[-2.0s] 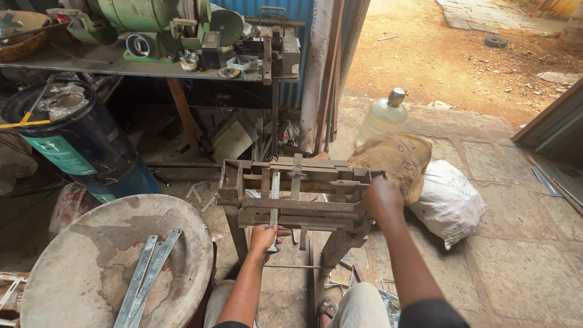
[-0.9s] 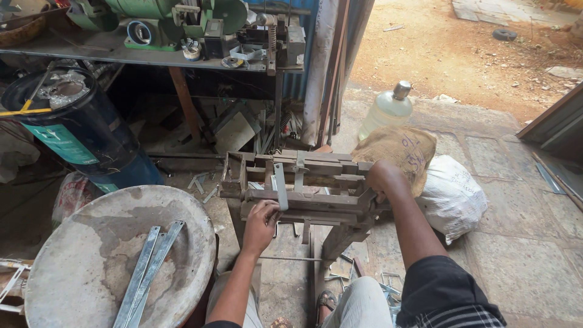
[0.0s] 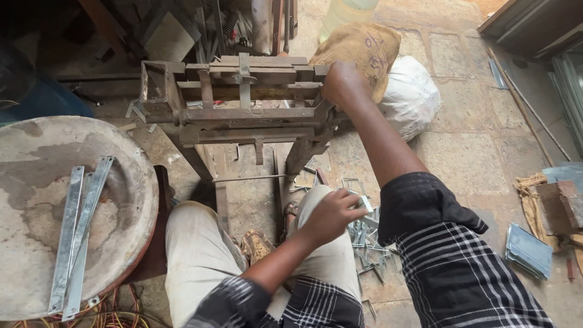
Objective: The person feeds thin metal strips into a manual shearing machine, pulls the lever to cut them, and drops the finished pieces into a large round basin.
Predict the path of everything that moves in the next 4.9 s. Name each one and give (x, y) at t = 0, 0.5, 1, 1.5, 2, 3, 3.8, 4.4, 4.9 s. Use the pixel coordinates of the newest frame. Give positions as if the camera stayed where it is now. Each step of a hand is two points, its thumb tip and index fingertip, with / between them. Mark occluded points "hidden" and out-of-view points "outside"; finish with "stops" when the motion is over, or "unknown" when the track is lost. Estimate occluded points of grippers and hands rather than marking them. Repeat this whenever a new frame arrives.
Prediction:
bending machine lever handle: (327, 102) (329, 95) (333, 108) (330, 105) (328, 107) (328, 107) (329, 141) (335, 120) (328, 109)
galvanized metal strip: hidden hidden (22, 255) outside (199, 192) (178, 150) (177, 150) (177, 150) (167, 156)
left hand: (347, 214)/(363, 208) (168, 204)/(162, 190) (74, 234)/(62, 240) (48, 240)/(43, 239) (226, 202)/(231, 198) (220, 146)/(232, 152) (204, 149)/(218, 149) (210, 153)/(207, 132) (218, 162)/(215, 157)
right hand: (334, 87)/(338, 86) (334, 88)/(339, 86) (341, 95)/(346, 94) (335, 89)/(339, 89) (333, 91)/(338, 90) (335, 88)/(336, 94) (332, 139)/(336, 145) (331, 109)/(338, 108) (338, 91)/(340, 97)

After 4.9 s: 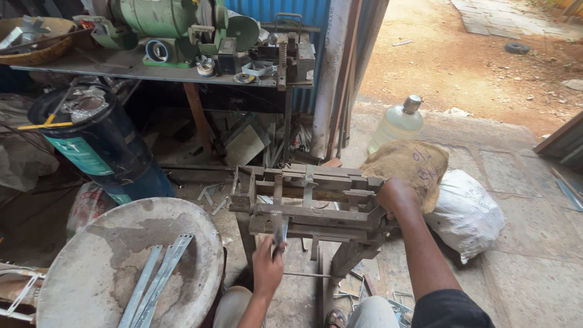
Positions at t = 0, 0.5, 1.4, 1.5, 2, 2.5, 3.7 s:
galvanized metal strip: (279, 235) (255, 249) (284, 244) (285, 228) (286, 218) (285, 219) (288, 208)
left hand: (280, 245)/(278, 241) (265, 270)/(269, 267) (282, 252)/(291, 254) (284, 240)/(292, 243) (284, 228)/(293, 236) (284, 228)/(292, 235) (292, 230)/(290, 221)

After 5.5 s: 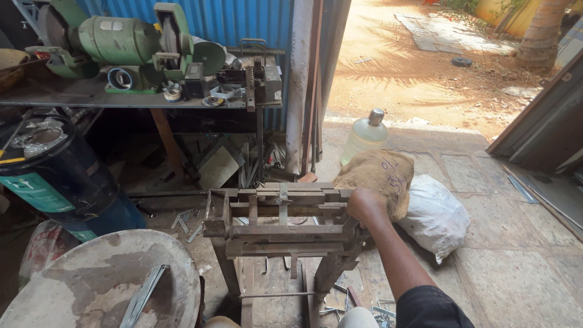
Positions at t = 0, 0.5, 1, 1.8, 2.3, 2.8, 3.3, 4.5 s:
bending machine lever handle: (353, 221) (351, 224) (350, 224) (350, 221) (350, 220) (350, 221) (350, 222) (348, 260)
galvanized metal strip: hidden hidden (115, 308) (254, 311) (257, 310) (262, 297) (262, 256) (262, 277)
right hand: (355, 207)/(358, 211) (356, 208)/(357, 210) (355, 207)/(358, 209) (354, 206)/(357, 209) (352, 207)/(357, 210) (354, 206)/(357, 209) (355, 205)/(358, 209) (350, 266)/(352, 272)

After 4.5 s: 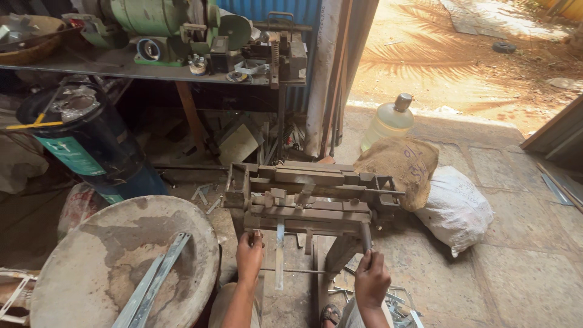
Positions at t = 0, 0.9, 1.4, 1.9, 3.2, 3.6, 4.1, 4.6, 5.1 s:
bending machine lever handle: (366, 242) (373, 206) (373, 205) (373, 205) (370, 242) (373, 210) (370, 208) stops
galvanized metal strip: (280, 251) (246, 250) (276, 245) (280, 213) (281, 226) (281, 226) (300, 233) hidden hidden
left hand: (258, 233)/(260, 233) (266, 261)/(263, 252) (278, 256)/(285, 261) (283, 228)/(288, 234) (258, 233)/(264, 237) (274, 230)/(272, 216) (294, 257)/(297, 254) (414, 326)/(420, 317) (177, 282)/(158, 277)
right hand: (368, 249)/(370, 255) (379, 193)/(382, 195) (379, 192)/(382, 193) (378, 192)/(381, 195) (371, 249)/(373, 256) (379, 202)/(385, 198) (380, 190)/(383, 190) (376, 190)/(379, 193) (378, 189)/(381, 195)

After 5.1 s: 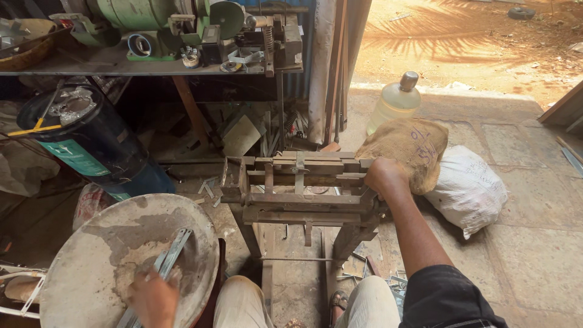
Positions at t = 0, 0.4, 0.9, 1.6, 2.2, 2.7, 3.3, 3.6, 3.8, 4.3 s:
bending machine lever handle: (368, 194) (367, 196) (368, 193) (368, 195) (369, 193) (368, 194) (369, 193) (370, 195) (372, 214) (369, 222)
galvanized metal strip: hidden (161, 279) (151, 281) (132, 279) (252, 263) (275, 248) (277, 224) (278, 223) (278, 225) (278, 237)
left hand: (177, 277)/(158, 274) (158, 287)/(146, 287) (157, 285)/(142, 285) (133, 280)/(130, 286) (252, 267)/(258, 264) (276, 243)/(282, 245) (279, 220)/(285, 224) (279, 221)/(286, 224) (277, 221)/(283, 228) (259, 228)/(259, 221)
right hand: (375, 177)/(378, 184) (375, 178)/(377, 183) (375, 178)/(377, 183) (375, 180)/(379, 183) (374, 179)/(378, 182) (373, 179)/(377, 185) (373, 176)/(377, 182) (374, 182)/(381, 182) (376, 206)/(384, 212) (371, 227)/(377, 231)

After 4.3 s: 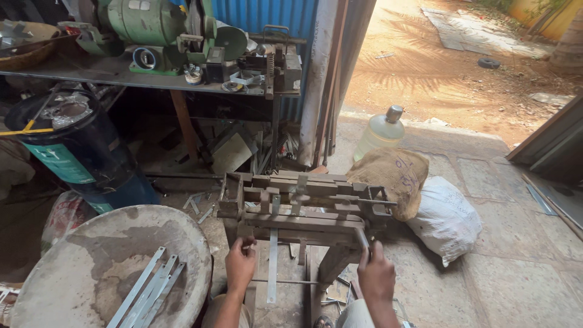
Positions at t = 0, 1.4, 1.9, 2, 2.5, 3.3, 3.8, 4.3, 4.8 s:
bending machine lever handle: (363, 242) (364, 216) (364, 216) (364, 216) (366, 221) (368, 222) (363, 210) stops
galvanized metal strip: (272, 255) (269, 259) (274, 227) (273, 228) (273, 226) (276, 217) (279, 231) (397, 294) hidden
left hand: (254, 246)/(254, 239) (272, 269)/(276, 278) (276, 239)/(280, 247) (276, 239)/(280, 246) (275, 237)/(279, 245) (261, 240)/(259, 227) (286, 259)/(286, 254) (393, 321)/(402, 301) (186, 291)/(172, 282)
right hand: (365, 248)/(371, 251) (372, 201)/(374, 204) (371, 199)/(373, 202) (370, 200)/(373, 203) (368, 212)/(376, 210) (364, 214)/(373, 214) (370, 201)/(374, 203) (370, 203)/(374, 206) (372, 207)/(376, 204)

